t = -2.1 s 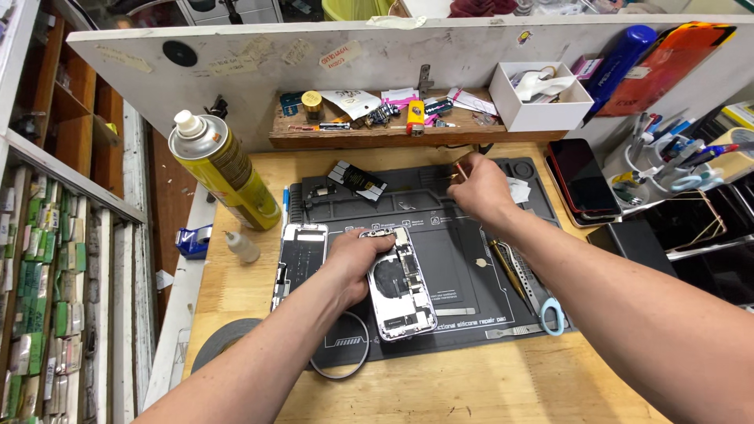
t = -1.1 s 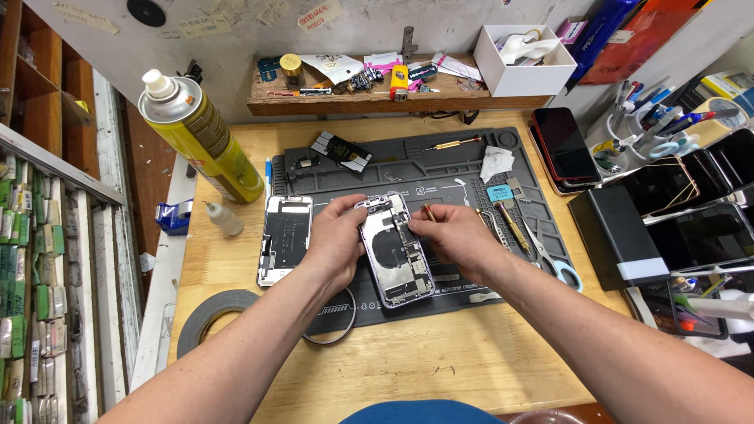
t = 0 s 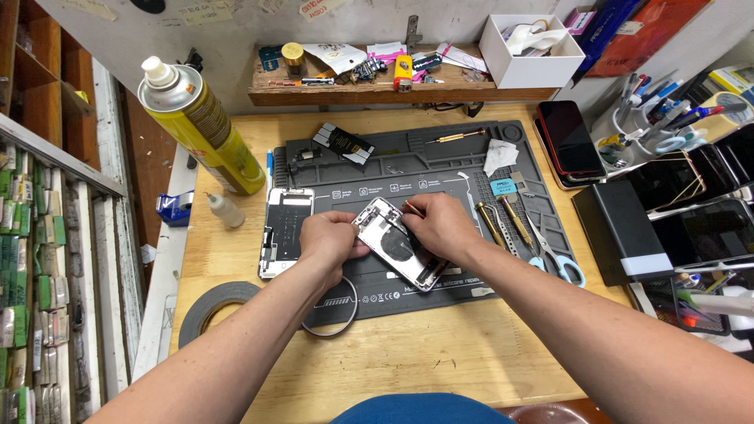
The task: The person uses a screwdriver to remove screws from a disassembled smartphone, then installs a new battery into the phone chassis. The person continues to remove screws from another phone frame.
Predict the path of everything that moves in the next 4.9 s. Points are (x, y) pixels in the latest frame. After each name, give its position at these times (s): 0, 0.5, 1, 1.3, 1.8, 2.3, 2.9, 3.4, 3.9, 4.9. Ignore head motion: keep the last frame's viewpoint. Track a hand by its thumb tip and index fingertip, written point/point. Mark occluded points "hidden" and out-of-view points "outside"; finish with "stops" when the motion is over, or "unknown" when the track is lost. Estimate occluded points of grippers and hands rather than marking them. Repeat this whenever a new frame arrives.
copper precision screwdriver: (415, 210) (417, 197) (395, 204) (395, 203) (417, 168) (397, 160) (399, 164) (431, 179) (402, 157) (398, 155)
left hand: (356, 229)/(361, 221) (349, 227)/(354, 226) (349, 225)/(353, 227) (347, 226)/(351, 230) (346, 226)/(349, 231) (344, 227)/(350, 230) (346, 227)/(349, 228) (347, 229)/(348, 227) (346, 228)/(345, 226) (348, 206)/(344, 206)
right hand: (403, 216)/(403, 211) (419, 169)/(409, 190) (395, 190)/(388, 205) (393, 193)/(386, 205) (412, 165)/(411, 166) (386, 162)/(412, 139) (392, 162)/(411, 145) (430, 176)/(439, 142) (396, 152)/(407, 150) (397, 147)/(423, 131)

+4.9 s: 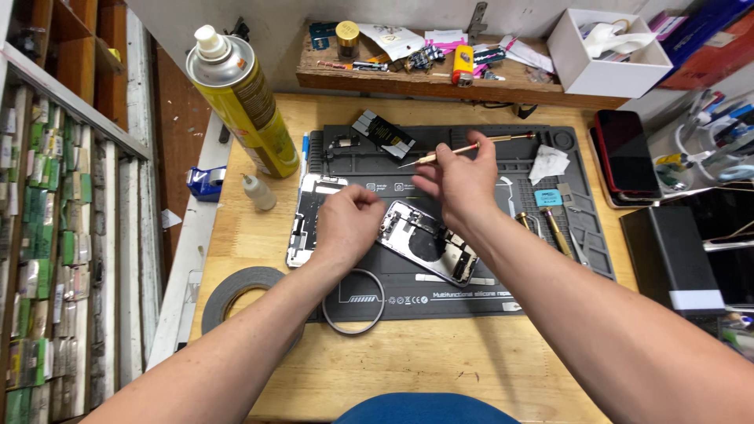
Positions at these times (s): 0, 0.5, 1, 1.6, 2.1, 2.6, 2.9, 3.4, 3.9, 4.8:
copper precision screwdriver: (438, 155) (446, 168) (451, 167) (447, 166) (445, 167) (438, 166) (428, 171) (418, 179) stops
left hand: (382, 204)/(376, 203) (409, 188)/(403, 190) (412, 187)/(406, 190) (407, 185)/(402, 187) (407, 186)/(401, 188) (364, 210)/(363, 201) (368, 228)/(366, 223) (371, 232)/(373, 233) stops
right hand: (439, 148)/(468, 132) (455, 159)/(479, 141) (457, 158)/(481, 137) (455, 156)/(479, 136) (452, 159)/(478, 138) (435, 166)/(461, 126) (422, 172)/(442, 131) (414, 179)/(428, 138) (412, 181)/(424, 142) (409, 182)/(420, 144)

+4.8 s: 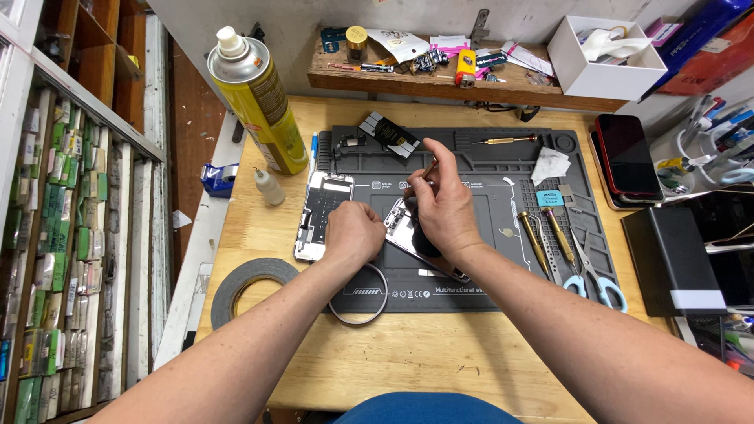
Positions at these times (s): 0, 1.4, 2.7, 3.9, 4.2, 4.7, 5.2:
open white phone chassis: (425, 237) (426, 243) (431, 240) (437, 225) (451, 233) (474, 247) (455, 250)
copper precision screwdriver: (424, 174) (396, 185) hidden (524, 228) (532, 223) (535, 217) (514, 217)
left hand: (377, 227)/(380, 229) (373, 230)/(382, 217) (373, 227)/(378, 226) (404, 195)/(410, 191) (411, 203)/(417, 198) (440, 215)/(439, 214) (438, 228)/(439, 225)
right hand: (415, 179)/(426, 142) (392, 187)/(383, 162) (456, 217)/(468, 190) (498, 220)/(504, 216) (510, 222)/(504, 233) (515, 217)/(508, 229) (481, 227)/(493, 230)

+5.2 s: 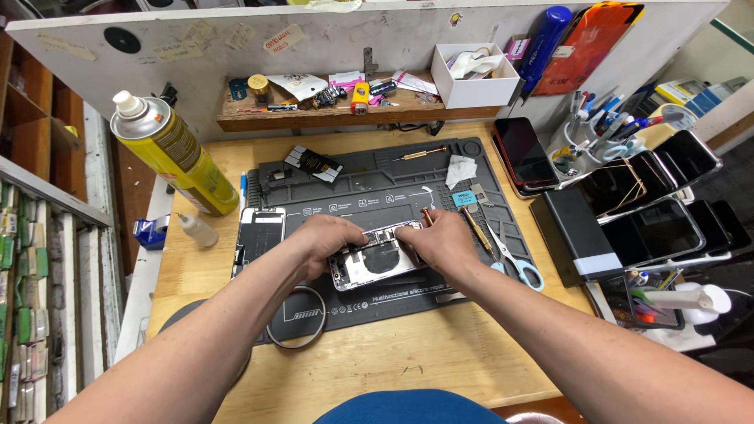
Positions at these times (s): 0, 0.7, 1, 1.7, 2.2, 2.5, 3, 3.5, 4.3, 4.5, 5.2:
open white phone chassis: (377, 256) (362, 252) stops
copper precision screwdriver: (428, 218) (415, 231) (418, 234) (416, 235) (414, 236) (411, 240) (411, 244) (414, 244) (412, 241) (432, 238) hidden
left hand: (366, 240)/(368, 237) (354, 239)/(354, 226) (360, 247)/(363, 232) (361, 240)/(368, 232) (367, 244)/(373, 233) (364, 280)/(361, 219) (354, 285)/(344, 237) (353, 283)/(340, 235) (339, 254)/(322, 214) (298, 253)/(299, 240) (308, 260)/(309, 245)
right hand: (400, 231)/(414, 232) (398, 238)/(405, 235) (404, 241)/(408, 233) (403, 241)/(405, 233) (397, 253)/(404, 237) (389, 264)/(404, 230) (393, 278)/(400, 223) (388, 277)/(395, 224) (391, 270)/(401, 219) (426, 244)/(430, 238) (377, 282)/(373, 219)

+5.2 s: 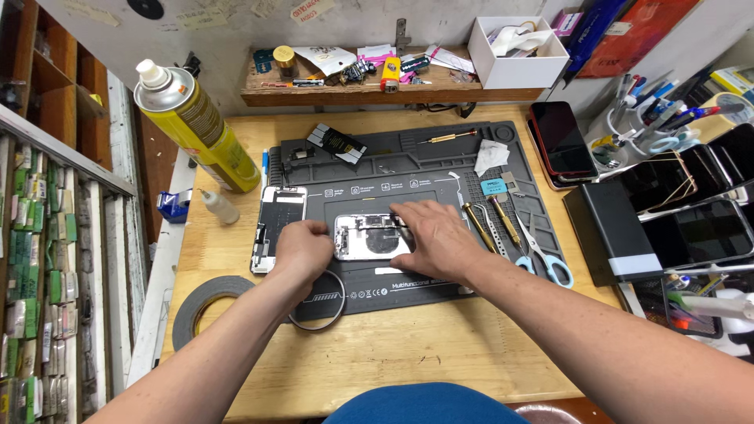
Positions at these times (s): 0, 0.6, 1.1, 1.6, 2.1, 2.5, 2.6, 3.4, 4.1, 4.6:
open white phone chassis: (382, 237) (387, 230) (387, 227) (382, 218) (386, 222) stops
black phone battery: (336, 144) (336, 144) (336, 144) (336, 144) (331, 138) (334, 141) (333, 146) (394, 195) (398, 191) (395, 180)
left hand: (328, 240)/(328, 225) (342, 236)/(339, 227) (344, 231)/(339, 222) (337, 226)/(333, 216) (320, 221)/(319, 215) (312, 213)/(315, 209) (316, 198)/(318, 194) (386, 191)/(390, 186) (385, 193)/(395, 177) (386, 198)/(399, 188)
right hand: (397, 267)/(396, 203) (397, 261)/(403, 198) (395, 255)/(402, 191) (392, 244)/(396, 183) (347, 164)/(349, 123) (346, 160)/(356, 122) (345, 163)/(361, 126) (403, 183)/(397, 177) (413, 174)/(408, 177) (408, 165)/(408, 162)

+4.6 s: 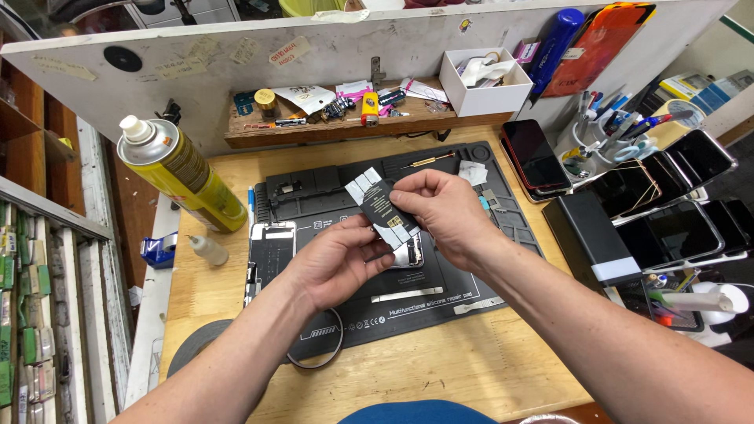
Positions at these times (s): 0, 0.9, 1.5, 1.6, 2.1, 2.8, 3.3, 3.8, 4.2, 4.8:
black phone battery: (383, 208) (389, 222) (382, 234) (379, 237) (370, 268) (379, 246) (377, 248) (374, 249) (372, 251) (380, 250)
left hand: (376, 227)/(387, 216) (375, 219)/(376, 222) (369, 230)/(370, 236) (368, 233)/(368, 239) (362, 265)/(363, 273) (366, 251)/(373, 255) stops
right hand: (395, 194)/(394, 190) (400, 215)/(394, 223) (402, 222)/(397, 231) (399, 225)/(394, 233) (396, 262)/(406, 240) (403, 258)/(400, 246) (402, 262)/(398, 249) (396, 250)/(388, 241) (390, 251)/(387, 245) (395, 266)/(395, 240)

